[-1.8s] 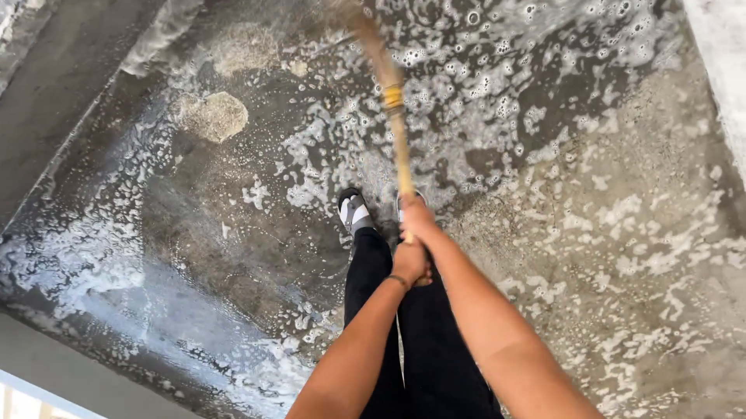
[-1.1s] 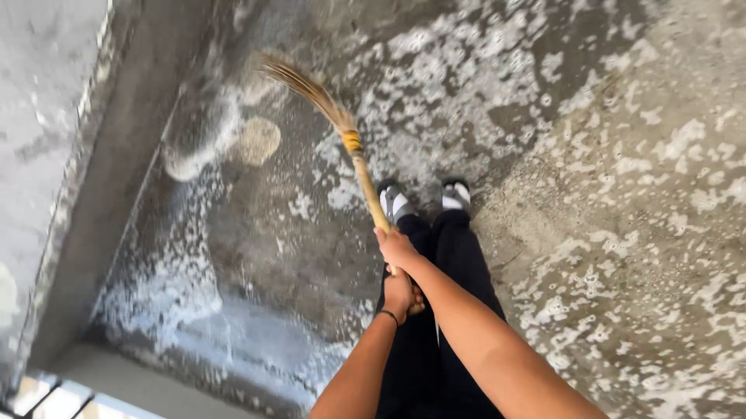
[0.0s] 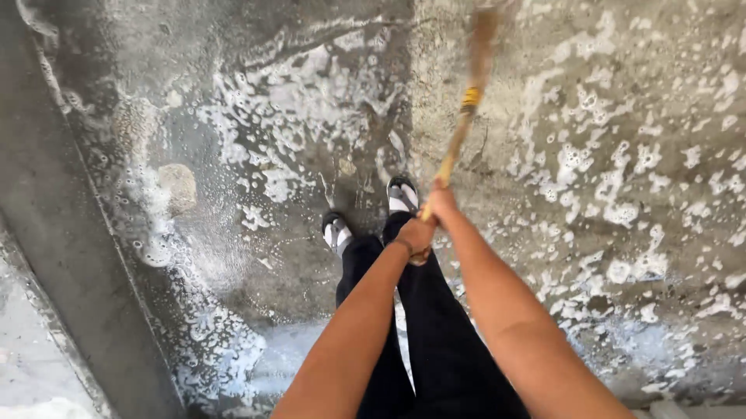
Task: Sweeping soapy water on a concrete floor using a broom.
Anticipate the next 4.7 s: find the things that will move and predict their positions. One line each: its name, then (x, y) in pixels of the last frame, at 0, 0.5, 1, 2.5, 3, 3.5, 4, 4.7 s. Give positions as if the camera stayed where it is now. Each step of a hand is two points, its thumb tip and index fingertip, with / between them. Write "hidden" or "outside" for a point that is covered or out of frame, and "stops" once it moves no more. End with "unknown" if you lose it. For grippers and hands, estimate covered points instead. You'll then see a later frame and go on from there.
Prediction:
stick broom with wooden handle and yellow band: (471, 99) (269, 142) (381, 139) (513, 238) (381, 257) (537, 286) (554, 340) (656, 273)
left hand: (433, 221)/(432, 235) (326, 241)/(342, 259) (358, 247)/(365, 278) (469, 336)/(464, 340) (419, 366)/(411, 377) (469, 350)/(446, 346) (505, 378)/(481, 365) (590, 317)/(575, 325)
right hand: (429, 179)/(427, 193) (290, 221)/(306, 231) (351, 210)/(365, 212) (471, 277)/(481, 274) (376, 327)/(386, 315) (471, 304)/(466, 306) (496, 323)/(483, 321) (608, 280)/(591, 280)

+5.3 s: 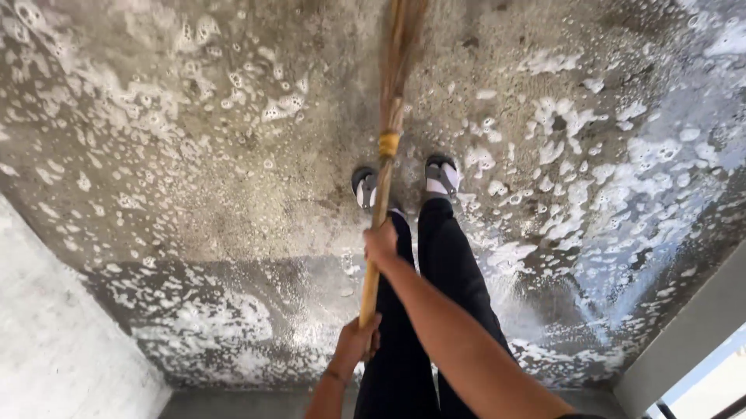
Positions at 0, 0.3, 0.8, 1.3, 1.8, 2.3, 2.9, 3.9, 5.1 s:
stick broom with wooden handle and yellow band: (388, 145) (447, 79) (357, 215) (434, 60) (447, 96) (390, 198) (397, 103) (358, 177) (494, 57)
left hand: (383, 312)/(378, 328) (431, 244)/(423, 260) (359, 375)/(356, 391) (415, 234)/(408, 253) (425, 267)/(417, 271) (372, 347)/(386, 370) (401, 277)/(400, 272) (383, 325)/(381, 348) (425, 219)/(414, 243)
right hand: (370, 224)/(376, 224) (413, 164)/(434, 160) (346, 292)/(358, 288) (397, 152)/(418, 148) (416, 212)/(420, 217) (374, 297)/(391, 287) (381, 219)/(391, 213) (353, 279)/(364, 267) (420, 167)/(440, 161)

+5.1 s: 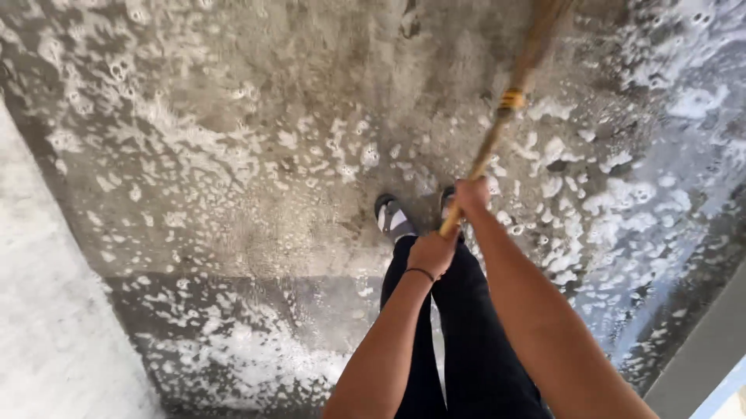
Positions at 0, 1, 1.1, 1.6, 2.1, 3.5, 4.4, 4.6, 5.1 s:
stick broom with wooden handle and yellow band: (512, 100) outside outside outside outside outside outside outside outside
left hand: (454, 224)/(441, 247) (426, 30)/(433, 26) (393, 9)/(407, 49) outside outside outside outside outside outside
right hand: (446, 185)/(462, 182) outside outside outside outside outside outside outside outside

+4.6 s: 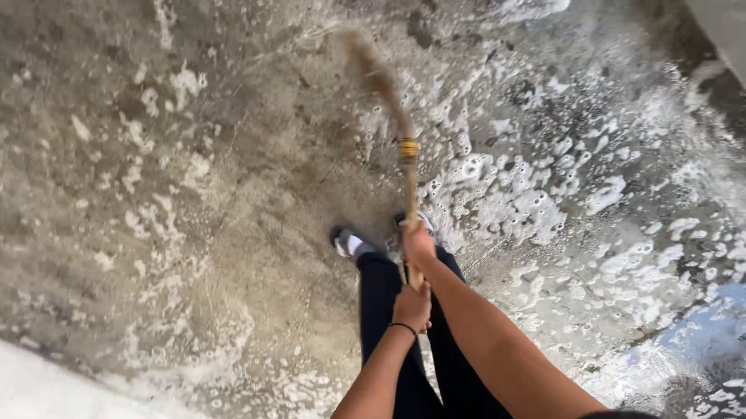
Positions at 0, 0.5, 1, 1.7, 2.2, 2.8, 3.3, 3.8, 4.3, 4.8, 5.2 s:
stick broom with wooden handle and yellow band: (408, 149) (314, 115) (398, 128) outside outside outside outside outside outside outside (263, 0)
left hand: (422, 283)/(416, 295) (315, 246)/(318, 263) (320, 214)/(314, 220) (237, 101)/(231, 111) (104, 61)/(103, 82) (146, 54)/(146, 60) outside outside outside (52, 51)/(66, 59) (95, 108)/(112, 113)
right hand: (401, 223)/(412, 227) (316, 194)/(329, 198) (344, 161)/(357, 178) (278, 50)/(296, 72) (168, 47)/(188, 63) (225, 16)/(241, 48) outside outside outside (111, 13)/(130, 35) (188, 61)/(196, 84)

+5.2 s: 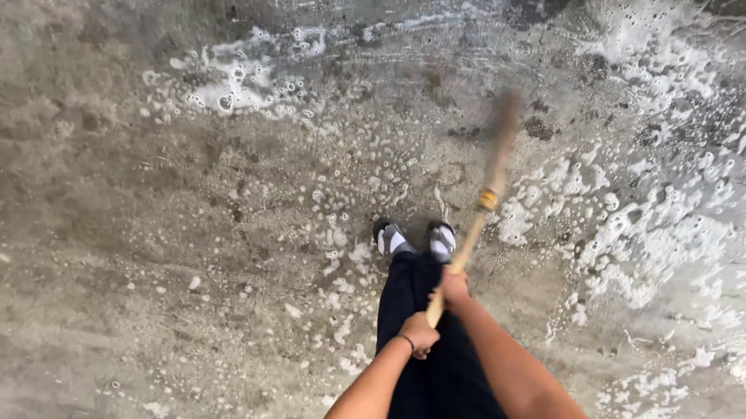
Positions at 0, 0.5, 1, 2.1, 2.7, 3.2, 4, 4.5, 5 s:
stick broom with wooden handle and yellow band: (488, 201) (351, 190) (451, 194) (497, 230) (268, 193) (403, 196) (546, 261) (540, 247) (398, 242)
left hand: (429, 336)/(430, 331) (389, 342)/(380, 348) (466, 338)/(459, 346) (460, 354)/(455, 344) (273, 316)/(284, 334) (343, 289)/(336, 312) (484, 336)/(460, 344) (486, 352)/(471, 362) (338, 344)/(328, 361)
right hand: (443, 263)/(448, 274) (354, 280)/(365, 272) (444, 271)/(451, 265) (468, 281)/(463, 286) (278, 262)/(288, 265) (370, 243)/(370, 255) (480, 287)/(465, 294) (482, 293)/(471, 301) (348, 283)/(343, 294)

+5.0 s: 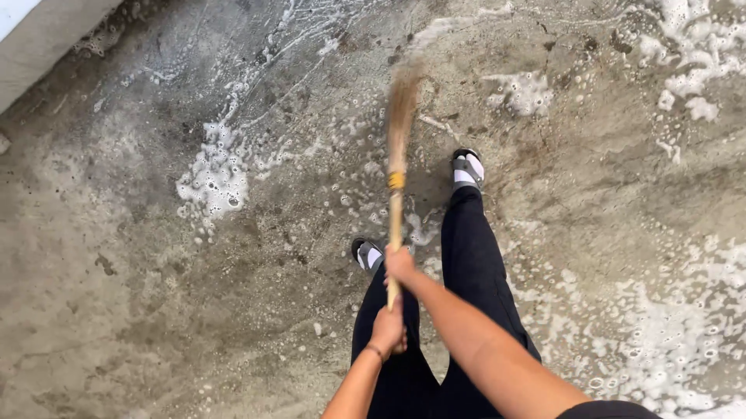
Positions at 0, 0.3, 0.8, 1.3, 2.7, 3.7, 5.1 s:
stick broom with wooden handle and yellow band: (396, 180) (405, 206) (358, 219) (478, 200) (447, 219) (334, 204) (217, 263)
left hand: (401, 296)/(407, 315) (394, 324)/(395, 337) (389, 332)/(396, 345) (449, 297)/(445, 309) (411, 307)/(400, 312) (414, 302)/(414, 299) (252, 362)/(263, 354)
right hand: (386, 244)/(393, 257) (389, 268)/(394, 279) (366, 280)/(375, 288) (443, 245)/(452, 255) (418, 258)/(423, 267) (372, 268)/(379, 254) (273, 304)/(281, 292)

